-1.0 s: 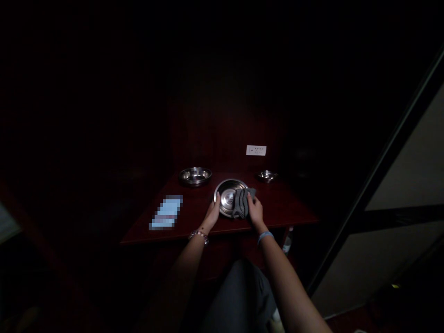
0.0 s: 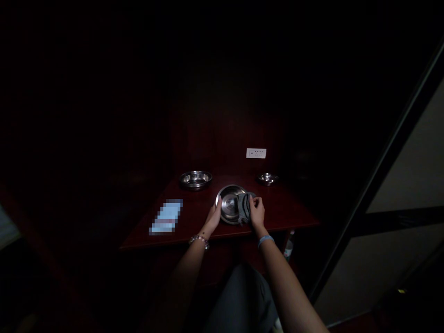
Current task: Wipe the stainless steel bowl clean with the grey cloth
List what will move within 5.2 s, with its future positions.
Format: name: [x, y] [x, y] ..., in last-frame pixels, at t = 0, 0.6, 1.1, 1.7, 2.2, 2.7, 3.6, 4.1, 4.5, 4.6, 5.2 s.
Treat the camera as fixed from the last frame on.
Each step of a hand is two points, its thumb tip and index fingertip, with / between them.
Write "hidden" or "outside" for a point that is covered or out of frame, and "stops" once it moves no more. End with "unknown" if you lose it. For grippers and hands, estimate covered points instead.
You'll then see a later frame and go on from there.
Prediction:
left hand: [221, 197]/[225, 199] [220, 197]/[223, 198] [222, 198]/[226, 197] [236, 210]/[227, 196] [230, 206]/[227, 194] [224, 203]/[227, 197] [223, 204]/[225, 196] [225, 199]/[221, 193] unknown

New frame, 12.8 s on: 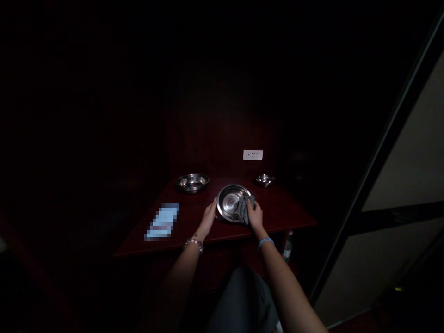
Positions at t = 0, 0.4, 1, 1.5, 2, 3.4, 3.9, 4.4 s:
left hand: [218, 198]/[223, 205] [219, 199]/[223, 205] [224, 203]/[224, 198] [231, 211]/[223, 196] [227, 210]/[220, 196] [225, 206]/[224, 200] [224, 204]/[223, 197] unknown

